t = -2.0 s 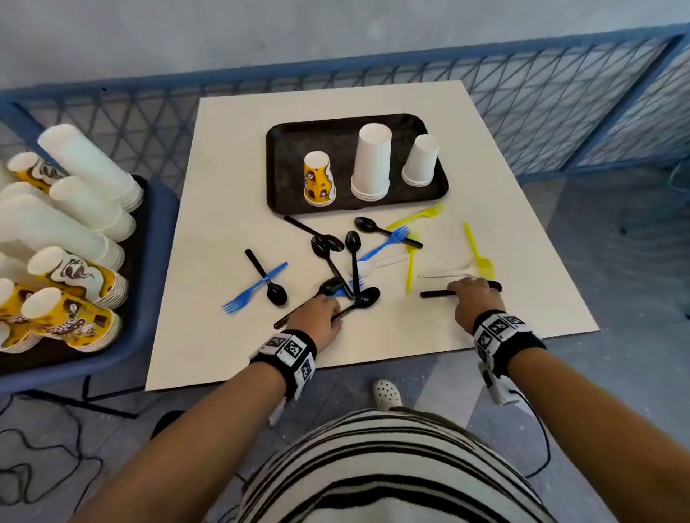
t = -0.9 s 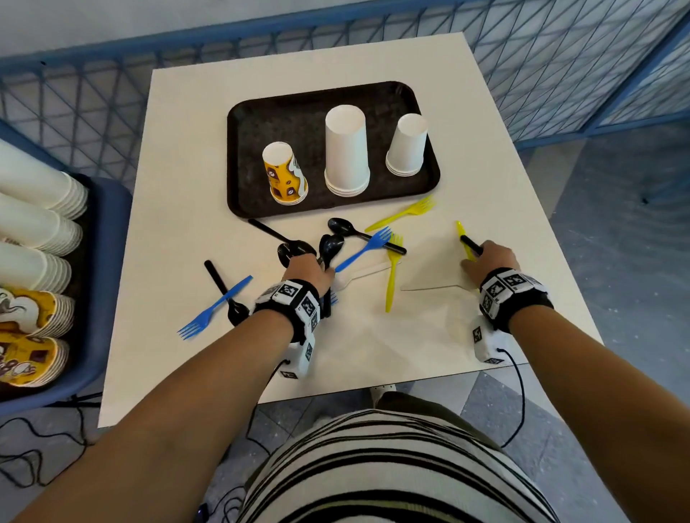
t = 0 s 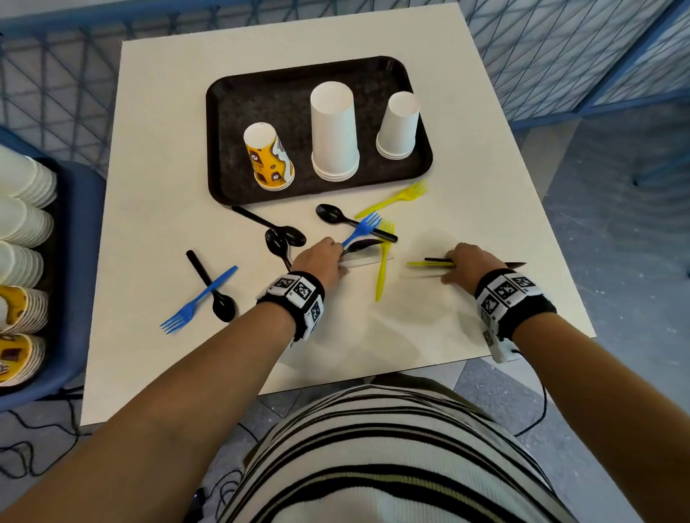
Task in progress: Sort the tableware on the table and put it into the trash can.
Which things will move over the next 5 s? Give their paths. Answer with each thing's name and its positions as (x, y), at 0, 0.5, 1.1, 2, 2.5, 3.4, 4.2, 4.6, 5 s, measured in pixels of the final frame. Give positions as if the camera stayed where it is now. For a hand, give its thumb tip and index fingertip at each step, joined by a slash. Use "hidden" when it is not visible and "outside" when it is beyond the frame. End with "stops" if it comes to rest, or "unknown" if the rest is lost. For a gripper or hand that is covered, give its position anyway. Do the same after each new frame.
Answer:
bunch of black, blue and white plastic cutlery: (347, 250) (347, 254) (346, 234) (358, 214) (362, 229) (198, 278) (209, 266) (229, 274) (258, 309)
bunch of yellow and black plastic cutlery: (447, 263) (408, 244) (395, 247) (404, 199) (410, 214) (290, 246) (287, 253) (289, 280) (310, 297)
left hand: (348, 268)/(338, 252) (332, 260)/(328, 256) (348, 257)/(330, 245) (347, 231)/(341, 216) (344, 225)/(346, 222) (206, 299)/(185, 296) (214, 288)/(206, 292) (221, 296)/(219, 283) (256, 329)/(249, 310)
right hand: (442, 277)/(447, 264) (407, 248)/(420, 252) (404, 264)/(410, 264) (419, 199)/(402, 190) (421, 210)/(411, 207) (296, 258)/(308, 259) (298, 262)/(303, 257) (296, 286)/(300, 277) (316, 300)/(318, 291)

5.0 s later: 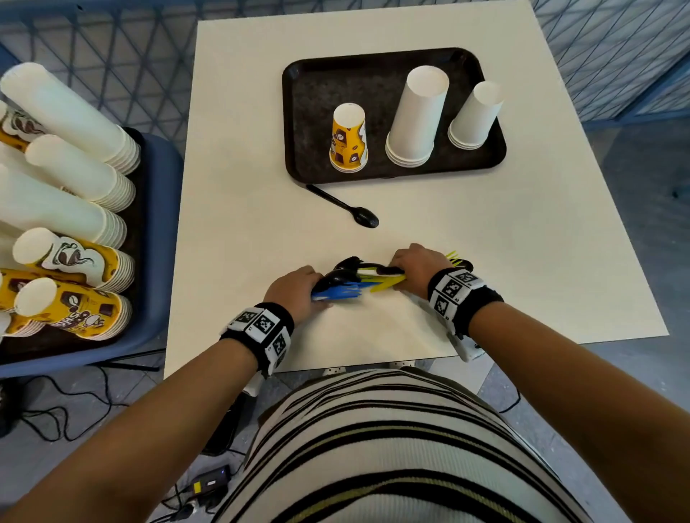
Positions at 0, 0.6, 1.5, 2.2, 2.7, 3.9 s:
bunch of black, blue and white plastic cutlery: (332, 286) (354, 215) (315, 290) (162, 427) (103, 504) (186, 422)
bunch of yellow and black plastic cutlery: (383, 277) (412, 252) (389, 269) (235, 393) (148, 434) (190, 407)
left hand: (332, 304)/(322, 286) (335, 230)/(340, 211) (315, 315)/(311, 305) (182, 439)/(179, 440) (117, 513)/(121, 514) (182, 413)/(204, 416)
right hand: (391, 281)/(389, 273) (419, 257)/(429, 269) (388, 284)/(400, 295) (250, 405)/(260, 389) (159, 452)/(169, 437) (190, 407)/(199, 389)

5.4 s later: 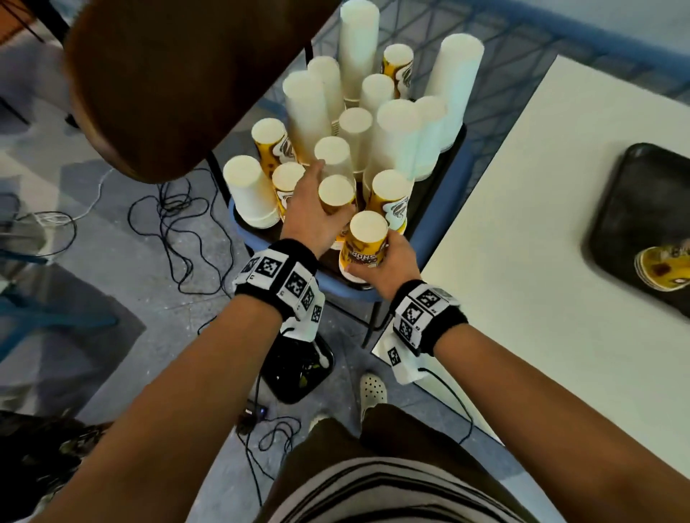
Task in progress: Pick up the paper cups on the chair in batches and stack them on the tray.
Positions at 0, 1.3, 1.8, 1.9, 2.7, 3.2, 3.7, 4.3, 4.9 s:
yellow lettered paper cup stack: (365, 243) (442, 264) outside outside (679, 274) (675, 266) stops
yellow lettered paper cup stack: (336, 199) (352, 236) (572, 244) (625, 238) outside outside stops
yellow cartoon paper cup stack: (389, 199) (389, 199) (389, 199) (389, 199) (389, 199) (389, 199) (389, 199) (366, 220) (361, 216)
large white paper cup stack: (394, 140) (394, 140) (394, 140) (394, 140) (394, 140) (394, 140) (394, 140) (385, 158) (407, 158)
left hand: (350, 202)/(319, 160) (379, 271)/(346, 224) (598, 297)/(557, 241) (650, 287)/(616, 228) outside (618, 290)/(602, 267) (421, 207)/(374, 164) (383, 239)/(360, 206) (386, 249)/(363, 219)
right hand: (346, 265)/(373, 232) (418, 288)/(453, 246) outside outside (657, 284)/(678, 266) (635, 311)/(650, 298) (464, 214)/(463, 199) (365, 187)/(400, 145) (390, 210)/(428, 165)

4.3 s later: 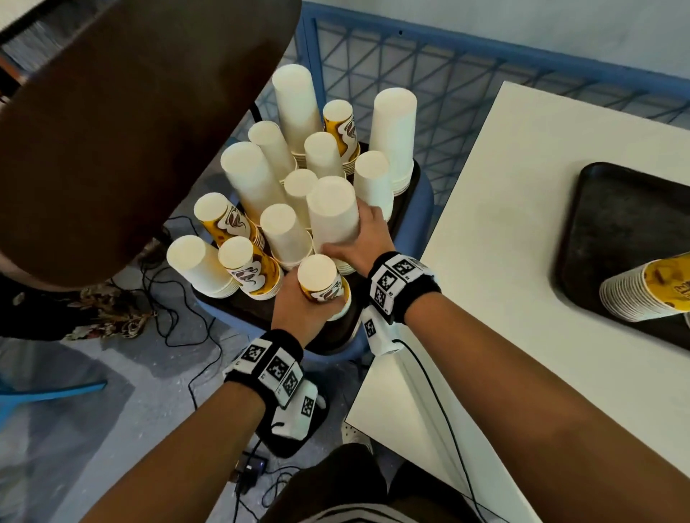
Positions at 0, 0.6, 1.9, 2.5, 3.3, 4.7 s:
yellow cartoon paper cup stack: (323, 284) (313, 286) outside outside stops
large white paper cup stack: (334, 219) (352, 221) outside outside outside hidden
small white paper cup stack: (373, 183) (373, 183) (373, 183) (373, 183) (373, 187) (363, 214)
large white paper cup stack: (394, 138) (394, 138) (394, 138) (394, 138) (394, 138) (400, 153)
left hand: (343, 301)/(317, 267) (343, 318)/(322, 281) outside outside/(664, 250) (404, 220)/(373, 185) (396, 232)/(366, 200)
right hand: (318, 251)/(350, 201) (344, 274)/(379, 219) outside outside (464, 261)/(467, 253) (381, 185)/(412, 154)

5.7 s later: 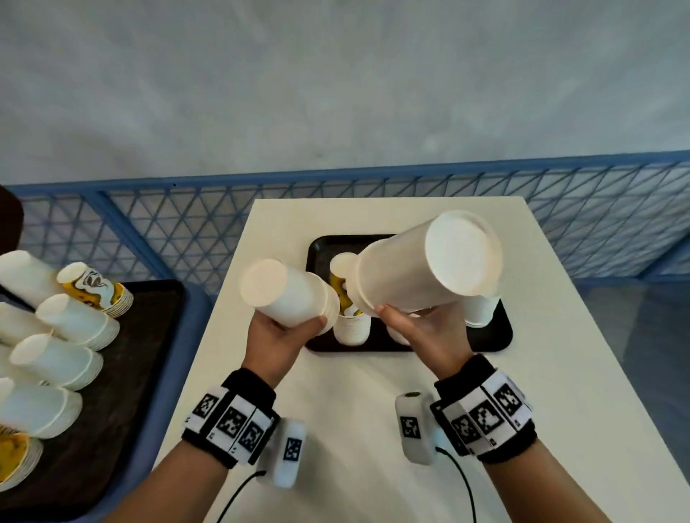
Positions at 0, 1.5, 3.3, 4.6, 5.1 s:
small white paper cup stack: (289, 294) hidden hidden hidden (491, 311)
yellow cartoon paper cup stack: (15, 457) (15, 457) (15, 457) (22, 450) (117, 388)
small white paper cup stack: (38, 408) (38, 408) (38, 408) (50, 410) (160, 363)

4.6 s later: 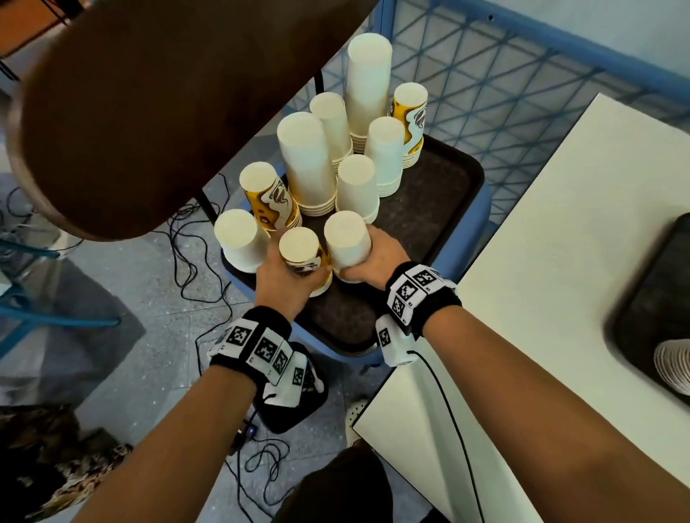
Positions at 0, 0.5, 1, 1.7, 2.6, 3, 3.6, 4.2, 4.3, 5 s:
yellow cartoon paper cup stack: (304, 257) (414, 262) outside outside outside stops
small white paper cup stack: (348, 243) (523, 291) outside outside outside stops
small white paper cup stack: (357, 188) (357, 188) (357, 188) (357, 188) (357, 188) (357, 188) (364, 203) (359, 220) (357, 221) (514, 328)
small white paper cup stack: (385, 154) (385, 154) (385, 154) (385, 154) (385, 154) (385, 154) (376, 156) (385, 183) (387, 185) (587, 357)
left hand: (329, 268)/(290, 231) (456, 307)/(431, 264) outside outside (546, 338)/(520, 292) (388, 197)/(364, 162) (379, 202)/(362, 172) (378, 241)/(354, 204) (383, 241)/(353, 205) (548, 389)/(527, 326)
right hand: (332, 277)/(348, 233) (495, 324)/(530, 278) outside outside (644, 428)/(637, 402) (491, 255)/(488, 242) (380, 160)/(376, 124) (375, 199)/(397, 160) (379, 207)/(398, 169) (592, 403)/(617, 335)

